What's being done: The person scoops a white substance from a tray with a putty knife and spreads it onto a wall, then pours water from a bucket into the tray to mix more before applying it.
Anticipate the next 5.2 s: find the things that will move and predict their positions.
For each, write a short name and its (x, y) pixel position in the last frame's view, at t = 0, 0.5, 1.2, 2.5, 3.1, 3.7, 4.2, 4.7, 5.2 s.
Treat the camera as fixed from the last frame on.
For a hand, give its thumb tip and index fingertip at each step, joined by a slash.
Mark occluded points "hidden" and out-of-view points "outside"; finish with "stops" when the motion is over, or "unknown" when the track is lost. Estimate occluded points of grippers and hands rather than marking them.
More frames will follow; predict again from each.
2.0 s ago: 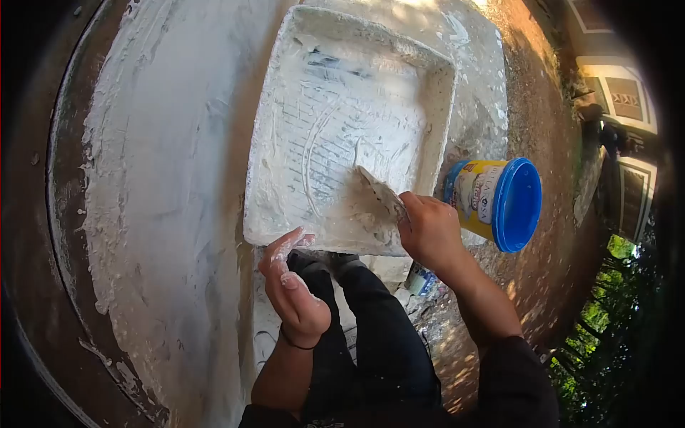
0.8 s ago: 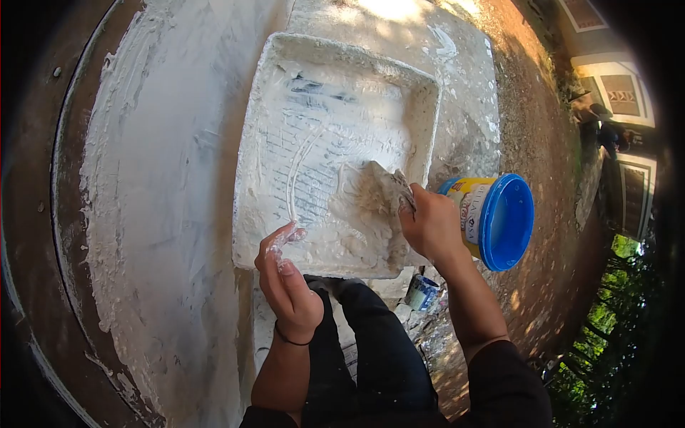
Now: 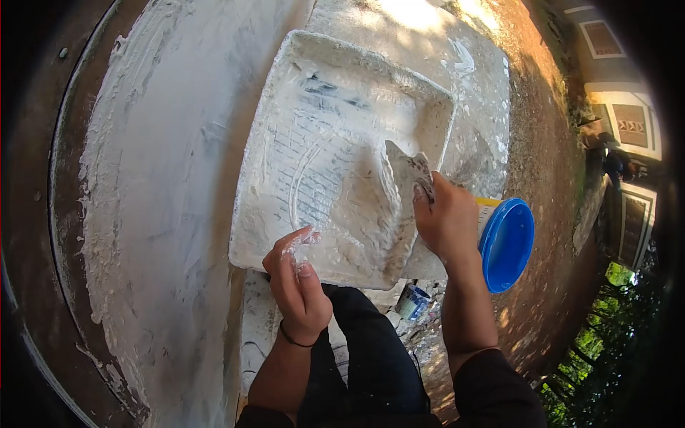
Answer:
putty knife: (408, 171) (416, 176) (383, 217) (398, 206) (403, 193) (369, 203) (412, 394) hidden hidden
left hand: (306, 268)/(306, 239) (313, 264)/(314, 236) (283, 336)/(281, 307) (311, 313)/(310, 287) (338, 290)/(338, 267) (298, 350)/(297, 327) outside unknown
right hand: (418, 196)/(428, 189) (428, 202)/(436, 194) (402, 231)/(409, 228) (414, 224)/(419, 214) (411, 202)/(417, 197) (377, 226)/(385, 220) (453, 385)/(439, 380) unknown

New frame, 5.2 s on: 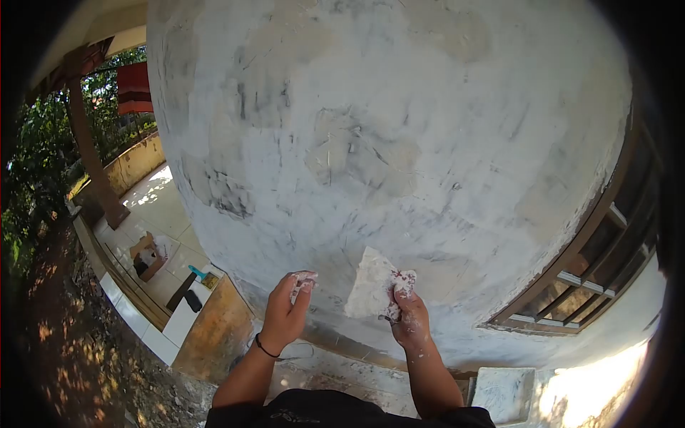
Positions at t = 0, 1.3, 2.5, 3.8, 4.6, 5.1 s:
putty knife: (377, 286) (305, 12) outside outside outside (299, 102)
left hand: (307, 284)/(312, 276) (201, 160)/(206, 147) outside outside outside outside
right hand: (397, 290)/(390, 281) (317, 5)/outside outside outside outside (311, 116)/(311, 105)

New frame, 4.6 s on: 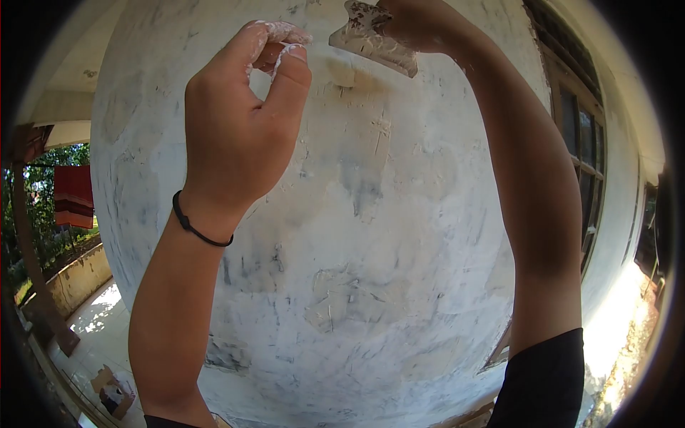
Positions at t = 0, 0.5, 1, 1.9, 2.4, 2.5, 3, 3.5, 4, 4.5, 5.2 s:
putty knife: (370, 39) (317, 281) (372, 32) (359, 129) (425, 91) (363, 128) (319, 177) (338, 298) (379, 61) (341, 285) (391, 211)
left hand: (298, 52)/(301, 43) (290, 74)/(300, 62) (293, 52)/(298, 46) (294, 58)/(308, 51) (241, 76)/(265, 60) (246, 77)/(262, 65) (236, 73)/(255, 61) (318, 99)/(326, 87) (278, 66)/(303, 54) (306, 108)/(319, 95) (381, 146)/(383, 138)
right hand: (382, 38)/(380, 33) (334, 294)/(329, 282) (386, 29)/(389, 22) (378, 127)/(385, 135) (435, 110)/(439, 116) (361, 160)/(364, 157) (358, 210)/(357, 202) (360, 310)/(361, 302) (405, 69)/(403, 57) (344, 313)/(347, 297) (415, 208)/(413, 204)

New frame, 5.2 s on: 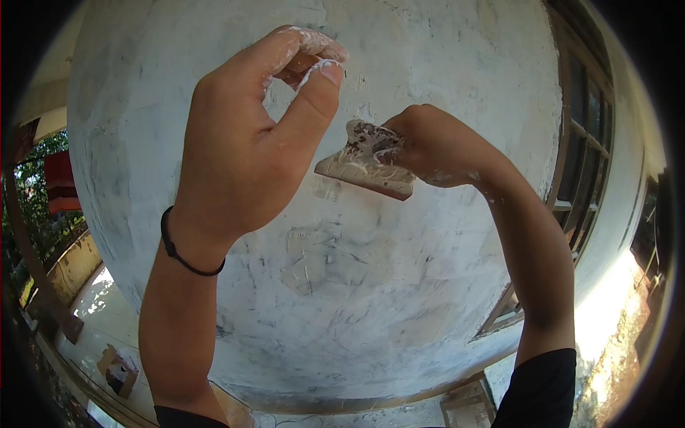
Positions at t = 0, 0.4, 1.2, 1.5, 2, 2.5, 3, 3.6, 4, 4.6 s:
putty knife: (366, 160) (321, 186) (314, 194) (387, 190) (302, 202) (236, 287) (271, 288) (293, 122) (305, 314) (347, 117)
left hand: (325, 67)/(336, 62) (193, 157)/(219, 129) (210, 160)/(231, 140) (245, 156)/(262, 140) (156, 174)/(187, 141) (130, 191)/(161, 158) (146, 190)/(174, 157) (135, 181)/(163, 144) (203, 175)/(238, 148) (173, 155)/(207, 131)
right hand: (396, 157)/(393, 152) (321, 224)/(319, 198) (350, 203)/(356, 199) (413, 198)/(421, 203) (292, 235)/(299, 213) (255, 314)/(247, 290) (277, 312)/(275, 296) (317, 147)/(313, 132) (313, 341)/(310, 326) (372, 128)/(371, 108)

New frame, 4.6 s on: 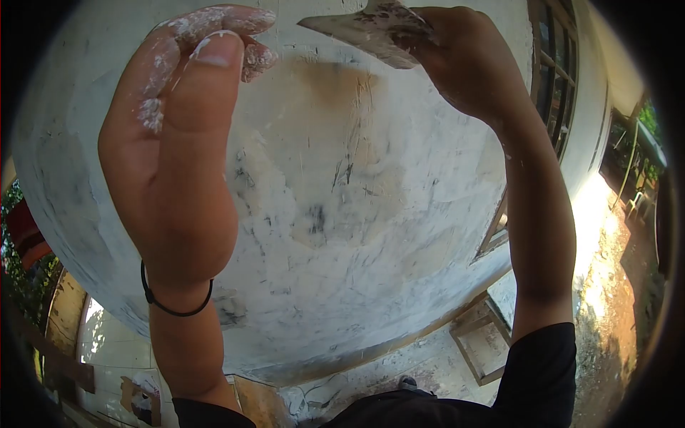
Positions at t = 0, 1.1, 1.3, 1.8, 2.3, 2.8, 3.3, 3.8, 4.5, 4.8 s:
putty knife: (369, 32) (530, 299) (539, 304) (519, 302) (521, 301) (525, 300) (530, 292) (496, 271) (332, 190) (330, 278)
left hand: (178, 63)/(222, 36) (526, 251)/(527, 249) (537, 265)/(537, 264) (531, 272)/(530, 272) (525, 272)/(523, 272) (522, 273)/(520, 274) (524, 269)/(522, 268) (519, 264)/(521, 249) (305, 331)/(308, 312) (297, 340)/(301, 325)
right hand: (403, 41)/(394, 24) (532, 304)/(531, 305) (542, 306)/(542, 307) (516, 305)/(518, 304) (520, 305)/(521, 303) (529, 302)/(527, 302) (536, 293)/(532, 292) (504, 267)/(497, 264) (349, 220)/(340, 195) (344, 297)/(335, 281)

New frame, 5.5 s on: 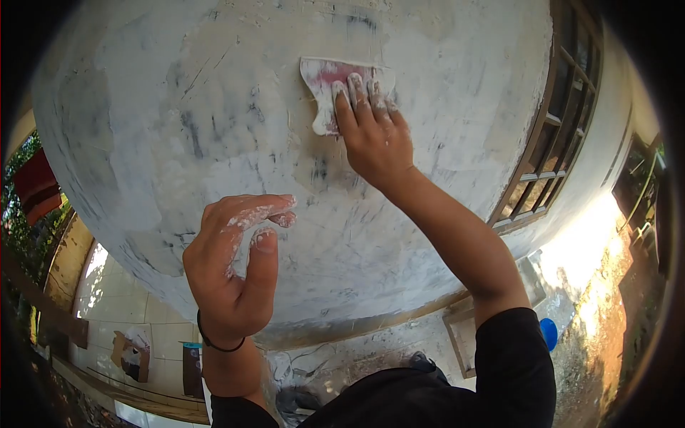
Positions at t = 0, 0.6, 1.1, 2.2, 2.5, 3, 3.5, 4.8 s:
putty knife: (340, 90) (332, 215) (332, 125) (303, 183) (309, 263) (375, 21) (344, 264) (342, 190)
left hand: (265, 238)/(277, 210) (271, 246)/(281, 228) (264, 139)/(275, 123) (192, 129)/(193, 109) (230, 155)/(237, 138) (283, 93)/(291, 60) (292, 101)/(325, 81) (265, 49)/(320, 52)
right hand: (350, 118)/(347, 92) (355, 220)/(347, 214) (336, 153)/(331, 127) (309, 206)/(303, 184) (322, 280)/(310, 261) (392, 47)/(386, 31) (356, 276)/(350, 258) (369, 190)/(359, 184)

